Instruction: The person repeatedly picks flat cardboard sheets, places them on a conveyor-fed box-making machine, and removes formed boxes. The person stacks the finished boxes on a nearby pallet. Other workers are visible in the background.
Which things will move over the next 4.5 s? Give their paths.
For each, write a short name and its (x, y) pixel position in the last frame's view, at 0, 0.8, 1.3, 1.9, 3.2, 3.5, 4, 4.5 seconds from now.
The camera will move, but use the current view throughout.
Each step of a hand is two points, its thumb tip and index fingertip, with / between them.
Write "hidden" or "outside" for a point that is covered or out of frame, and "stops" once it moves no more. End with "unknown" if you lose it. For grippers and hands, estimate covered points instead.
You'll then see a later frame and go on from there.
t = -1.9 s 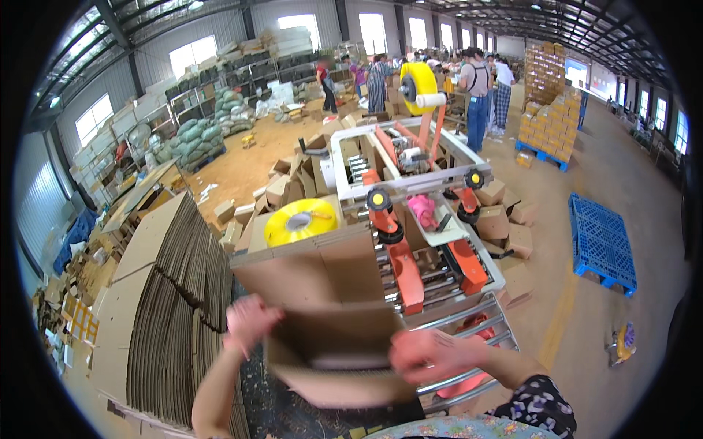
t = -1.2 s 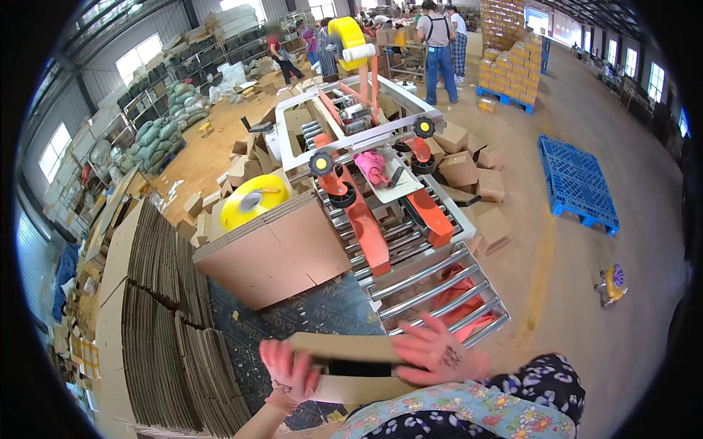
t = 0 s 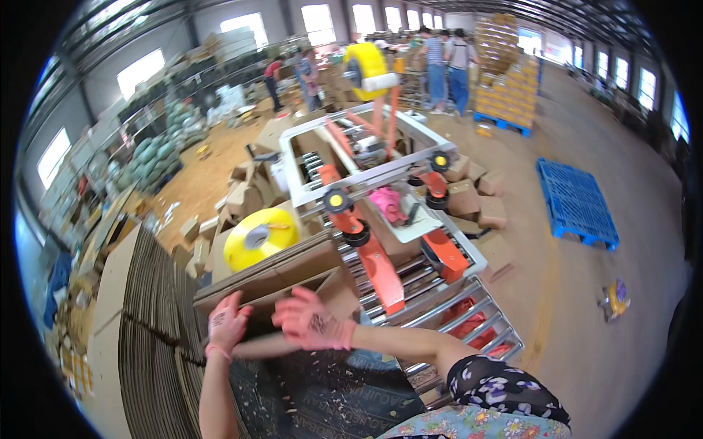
brown cardboard box: (288, 316) (374, 410) (486, 329) (417, 247) hidden hidden hidden hidden
brown cardboard box: hidden (294, 295) (294, 295) (273, 295) (381, 422) (394, 409) (452, 277) (401, 233)
brown cardboard box: hidden hidden hidden hidden (283, 292) (283, 292) (283, 292) (272, 300)
left hand: (246, 308)/(235, 296) (345, 408)/(333, 388) (454, 287)/(456, 281) (309, 308)/(299, 296) (353, 426)/(345, 395) (337, 390)/(321, 371) (455, 264)/(453, 250) (265, 300)/(247, 284)
right hand: (295, 335)/(294, 329) (408, 388)/(400, 365) (525, 357)/(523, 344) (290, 278)/(284, 250) (378, 391)/(369, 374) (442, 402)/(434, 385) (476, 301)/(479, 286) (280, 292)/(271, 273)

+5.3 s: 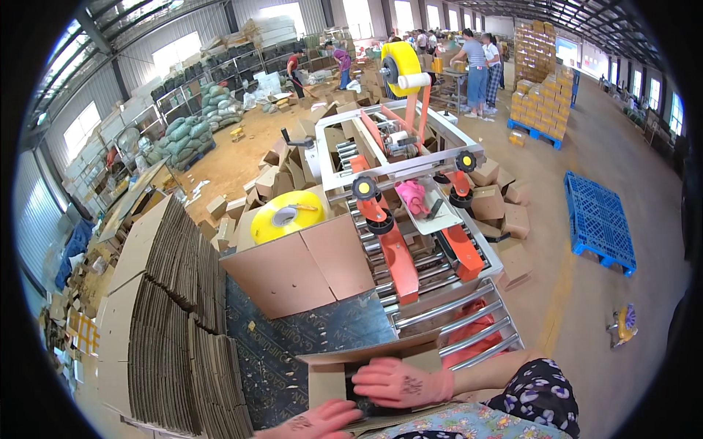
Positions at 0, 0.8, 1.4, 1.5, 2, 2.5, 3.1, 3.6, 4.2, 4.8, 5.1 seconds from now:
brown cardboard box: (371, 379) (471, 266) (401, 226) (401, 226) hidden hidden hidden hidden hidden hidden hidden
brown cardboard box: (299, 269) (299, 269) (299, 286) (297, 290) (371, 377) (384, 390) (461, 259) (390, 246) hidden hidden hidden
stack of flat cardboard sheets: (148, 351) (148, 351) (148, 351) (148, 351) (148, 351) (148, 351) (148, 351) (148, 351) (129, 364) (156, 378) (163, 393)
left hand: (347, 425)/(353, 405) (473, 262)/(471, 248) (288, 277)/(275, 259) (278, 276)/(268, 266) (360, 389)/(343, 388) (345, 376)/(333, 357) (469, 286)/(472, 269) outside (189, 434)/(175, 430) (181, 435)/(181, 427) (187, 424)/(187, 413)
right hand: (378, 395)/(365, 382) (492, 302)/(494, 290) (307, 279)/(300, 262) (308, 293)/(305, 283) (383, 412)/(390, 411) (440, 394)/(434, 374) (476, 285)/(479, 272) (250, 345)/(243, 339) (191, 292)/(198, 305) (250, 360)/(244, 365) (222, 366)/(216, 363)

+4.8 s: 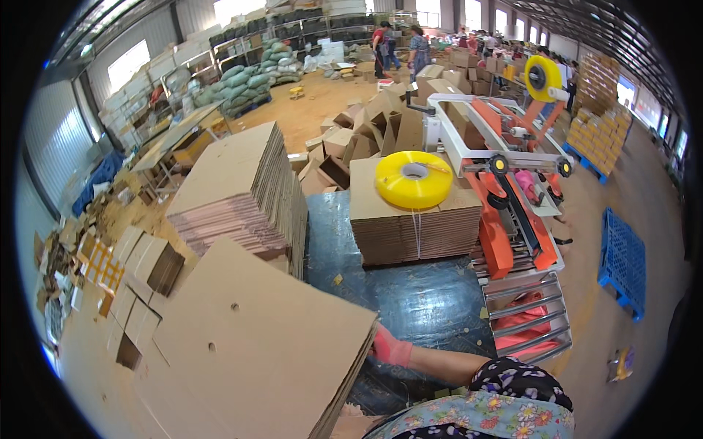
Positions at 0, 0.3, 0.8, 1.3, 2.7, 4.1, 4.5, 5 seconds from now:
stack of flat cardboard sheets: (253, 346) (257, 358) (404, 344) (435, 329) (445, 225) stops
brown cardboard box: hidden hidden hidden hidden (527, 343) (555, 240) (551, 221) hidden
brown cardboard box: hidden hidden hidden hidden (423, 285) (423, 285) (426, 295) (496, 335)
left hand: (236, 414)/(228, 400) (256, 401)/(248, 384) (313, 397)/(310, 380) (312, 361)/(327, 350) (461, 382)/(459, 374) (527, 275)/(527, 269) (405, 295)/(403, 278) (479, 372)/(481, 362)
right hand: (355, 318)/(344, 324) (329, 325)/(310, 321) (489, 334)/(470, 322) (520, 337)/(513, 319) (506, 380)/(504, 382) (535, 258)/(544, 243) (452, 322)/(448, 306) (509, 373)/(504, 370)

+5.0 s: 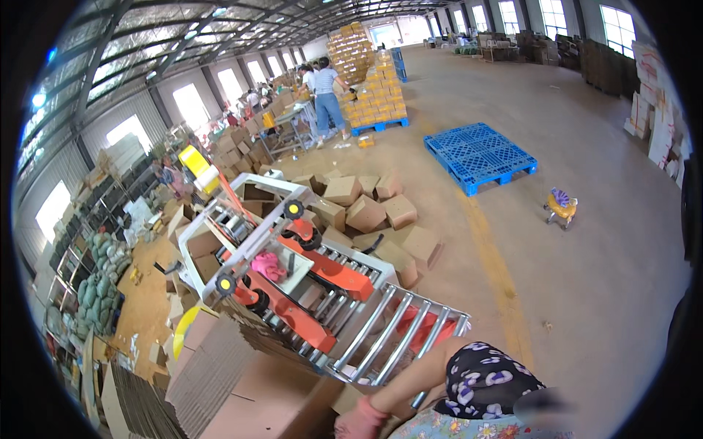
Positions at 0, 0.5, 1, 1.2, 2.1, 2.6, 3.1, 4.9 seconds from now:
brown cardboard box: (346, 412) (354, 400) (354, 315) (353, 308) (291, 287) hidden hidden hidden
brown cardboard box: (261, 404) (261, 404) (261, 404) (261, 404) (245, 411) (265, 437) (295, 427) (290, 286)
brown cardboard box: hidden hidden hidden hidden hidden (240, 407) (240, 407) (269, 426)
left hand: outside (289, 425)/(271, 412) (335, 285)/(327, 275) (372, 327)/(352, 307) (243, 436)/(225, 431) outside outside (217, 438)/outside
right hand: outside (391, 401)/(377, 398) (389, 322)/(382, 310) (394, 307)/(387, 299) (242, 414)/(222, 394) outside/(347, 429) (323, 429)/(311, 423) outside/(302, 437)

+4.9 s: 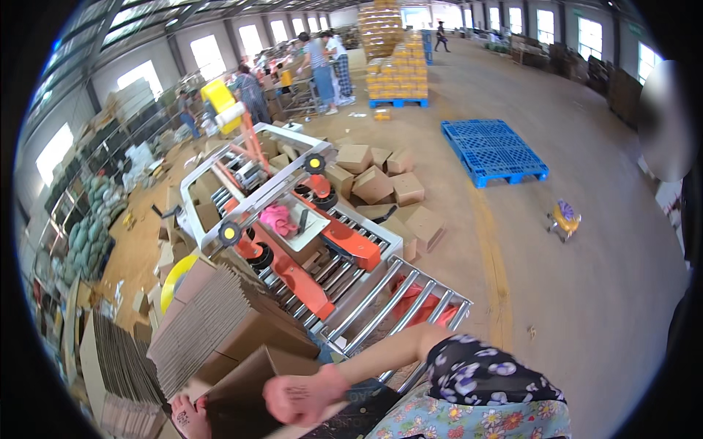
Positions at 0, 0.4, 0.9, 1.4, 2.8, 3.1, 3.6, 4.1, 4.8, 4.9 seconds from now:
brown cardboard box: (261, 397) (326, 404) (349, 404) (350, 265) hidden hidden hidden hidden hidden hidden
brown cardboard box: hidden (242, 371) (242, 371) (242, 371) (345, 390) (343, 403) (347, 264) (335, 246) hidden hidden
brown cardboard box: hidden hidden hidden hidden (243, 365) (243, 365) (243, 365) (255, 364) (334, 378) (335, 374)
left hand: (200, 405)/(194, 412) outside/(316, 438) (295, 391)/(273, 374) (377, 264)/(372, 246) (320, 436)/(299, 410) (296, 392)/(272, 372) (368, 253)/(359, 239) (216, 416)/(195, 406) outside outside
right hand: (301, 424)/(297, 412) outside/(344, 435) (396, 390)/(379, 378) (385, 277)/(383, 264) (303, 411)/(300, 400) (393, 388)/(375, 372) (393, 281)/(389, 269) (226, 384)/(221, 377) (329, 427)/(330, 413) (323, 426)/(326, 410)

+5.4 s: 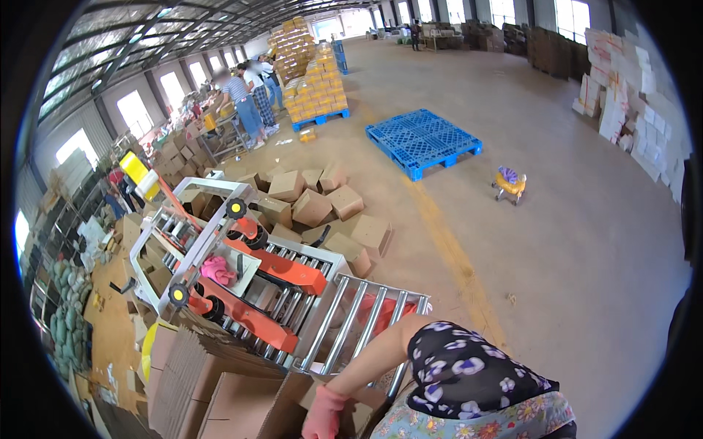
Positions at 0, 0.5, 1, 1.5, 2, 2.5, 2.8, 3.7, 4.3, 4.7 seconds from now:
brown cardboard box: (319, 408) (325, 411) (345, 313) (268, 290) hidden hidden hidden hidden hidden hidden
brown cardboard box: (239, 408) (239, 408) (239, 408) (215, 413) (253, 435) (306, 404) (301, 427) (261, 293) hidden hidden
brown cardboard box: hidden hidden hidden hidden hidden (213, 397) (213, 397) (222, 410) outside outside
left hand: outside outside/(250, 438) (298, 289)/(291, 284) (242, 410)/(228, 409) outside outside outside/(250, 433) (226, 422)/(210, 422) outside outside
right hand: outside (342, 403)/(317, 395) (395, 319)/(386, 310) (213, 397)/(193, 379) (316, 435)/(305, 426) (317, 436)/(298, 432) (355, 400)/(328, 393) (215, 406)/(192, 389) outside/(356, 429) (299, 397)/(281, 385)

